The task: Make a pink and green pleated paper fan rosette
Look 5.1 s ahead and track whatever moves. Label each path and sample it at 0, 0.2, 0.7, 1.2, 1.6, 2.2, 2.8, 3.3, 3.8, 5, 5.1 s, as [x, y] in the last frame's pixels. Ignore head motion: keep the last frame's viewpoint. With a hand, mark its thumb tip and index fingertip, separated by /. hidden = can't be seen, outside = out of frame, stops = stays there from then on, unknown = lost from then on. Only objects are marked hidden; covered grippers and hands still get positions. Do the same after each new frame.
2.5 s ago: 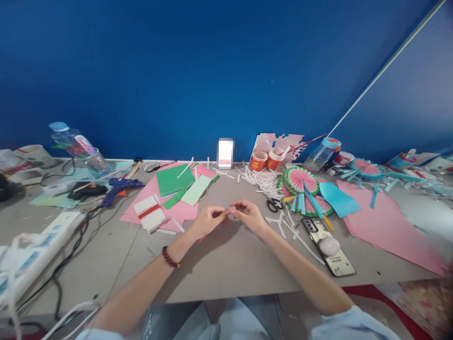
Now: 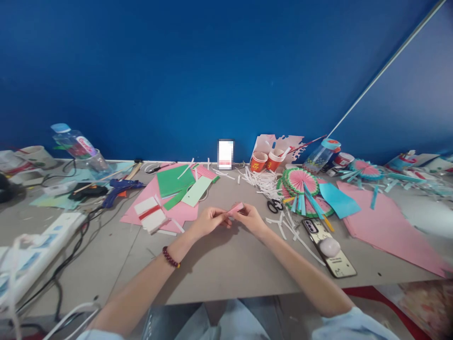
pink pleated paper with green edges: [234, 211] [236, 209] [237, 207] [239, 207] [241, 205] [241, 204] [244, 203] [243, 204] [240, 207] [235, 204] [236, 204]
right hand: [231, 212]/[232, 213] [233, 210]/[234, 213] [235, 206]/[237, 210] [231, 210]/[230, 213] [237, 203]/[239, 208] [238, 202]/[237, 207] [235, 207]/[235, 209] [235, 206]/[235, 210] [245, 198]/[242, 201] [236, 208]/[240, 187] [238, 207]/[239, 189]

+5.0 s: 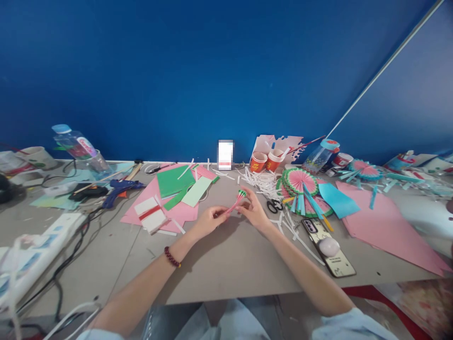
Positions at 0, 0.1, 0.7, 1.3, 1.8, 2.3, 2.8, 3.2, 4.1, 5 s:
pink pleated paper with green edges: [235, 204] [236, 204] [232, 204] [231, 203] [231, 204] [222, 224] [226, 224] stops
left hand: [231, 214]/[233, 213] [228, 212]/[232, 213] [223, 215]/[224, 201] [216, 204]/[218, 206] [218, 207]/[220, 208] [228, 215]/[229, 214] [232, 218]/[229, 215] stops
right hand: [236, 208]/[240, 188] [238, 207]/[239, 189] [244, 202]/[239, 201] [245, 201]/[242, 203] [245, 201]/[243, 203] [241, 205]/[233, 206] [234, 209]/[232, 205] stops

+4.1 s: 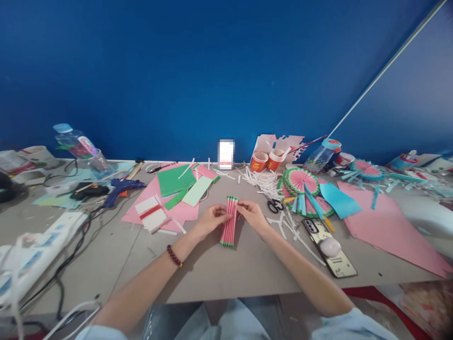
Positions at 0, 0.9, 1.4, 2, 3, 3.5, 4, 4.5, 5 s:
pink pleated paper with green edges: [229, 223] [229, 223] [232, 225] [236, 230] [226, 214] [227, 213] [229, 210] [228, 213] [227, 214]
left hand: [234, 216]/[229, 213] [233, 214]/[231, 212] [237, 219]/[232, 216] [239, 219]/[235, 216] [228, 215]/[225, 198] [228, 214]/[229, 208] [228, 212]/[226, 214] stops
right hand: [235, 205]/[233, 207] [234, 207]/[231, 206] [238, 210]/[234, 196] [240, 210]/[232, 201] [237, 211]/[233, 199] [233, 209]/[232, 199] [236, 214]/[232, 198] [235, 211]/[232, 199] [234, 210]/[232, 199]

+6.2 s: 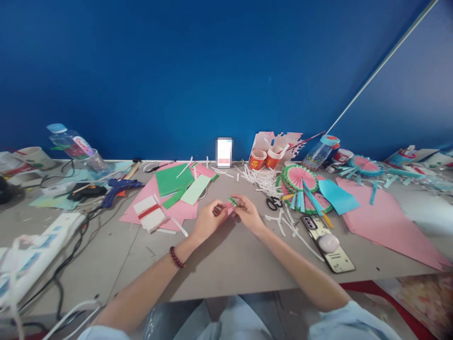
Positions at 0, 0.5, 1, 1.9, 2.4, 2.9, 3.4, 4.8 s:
pink pleated paper with green edges: [225, 214] [225, 214] [223, 218] [222, 222] [222, 221] [224, 218] [224, 222] [215, 216]
pink pleated paper with green edges: [207, 172] [207, 172] [207, 172] [207, 172] [207, 172] [207, 172] [207, 172] [198, 164]
left hand: [227, 210]/[226, 210] [228, 210]/[227, 212] [228, 207]/[225, 204] [228, 206]/[228, 199] [226, 205]/[226, 204] [228, 207]/[222, 198] [231, 212]/[220, 207] [223, 203]/[214, 193]
right hand: [234, 209]/[231, 198] [234, 207]/[231, 199] [234, 206]/[231, 197] [232, 205]/[232, 199] [232, 204]/[233, 197] [235, 201]/[236, 196] [232, 205]/[236, 205] [205, 167]/[202, 162]

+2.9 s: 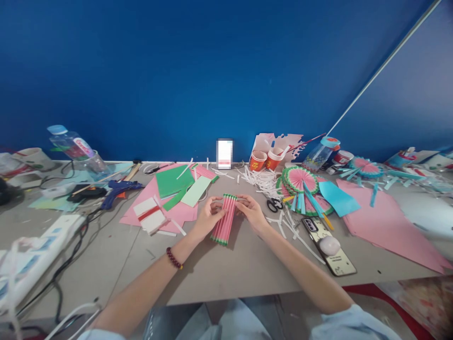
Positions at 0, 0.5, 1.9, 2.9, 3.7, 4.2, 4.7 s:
pink pleated paper with green edges: [224, 220] [225, 224] [215, 218] [216, 218] [207, 212] [207, 213] [219, 224]
pink pleated paper with green edges: [207, 174] [207, 174] [200, 166] [245, 200] [244, 201] [244, 200] [236, 214]
left hand: [228, 209]/[222, 200] [231, 214]/[220, 209] [224, 205]/[215, 195] [225, 210]/[224, 200] [214, 199]/[215, 195] [212, 197]/[216, 192] [222, 213]/[224, 198]
right hand: [236, 203]/[237, 197] [233, 207]/[237, 207] [205, 168]/[202, 163] [246, 202]/[244, 196] [244, 200]/[244, 195] [245, 202]/[242, 197] [243, 214]/[230, 214]

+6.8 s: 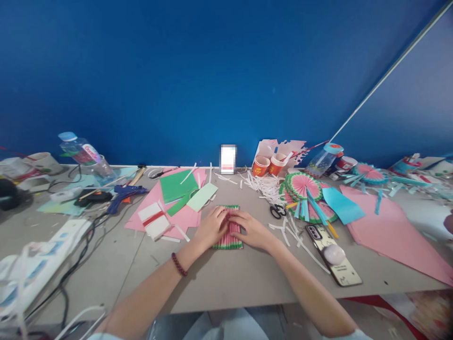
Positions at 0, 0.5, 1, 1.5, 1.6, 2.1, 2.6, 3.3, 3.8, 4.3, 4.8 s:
light green paper piece: [202, 196] [202, 196] [202, 196] [202, 196] [202, 196] [202, 196] [202, 196] [202, 196] [203, 196] [198, 189] [178, 172]
left hand: [225, 223]/[232, 213] [225, 220]/[231, 211] [225, 219]/[231, 212] [226, 221]/[232, 214] [226, 221]/[232, 215] [224, 216]/[230, 211] [201, 193]/[200, 190] [175, 200]/[177, 198] [184, 205]/[193, 198] [195, 200]/[191, 203] [173, 175]/[172, 188]
right hand: [233, 235]/[227, 220] [233, 232]/[227, 216] [235, 229]/[228, 217] [234, 229]/[229, 221] [233, 229]/[229, 221] [235, 223]/[231, 215] [250, 205]/[245, 205] [252, 204]/[246, 204] [250, 206]/[244, 205] stops

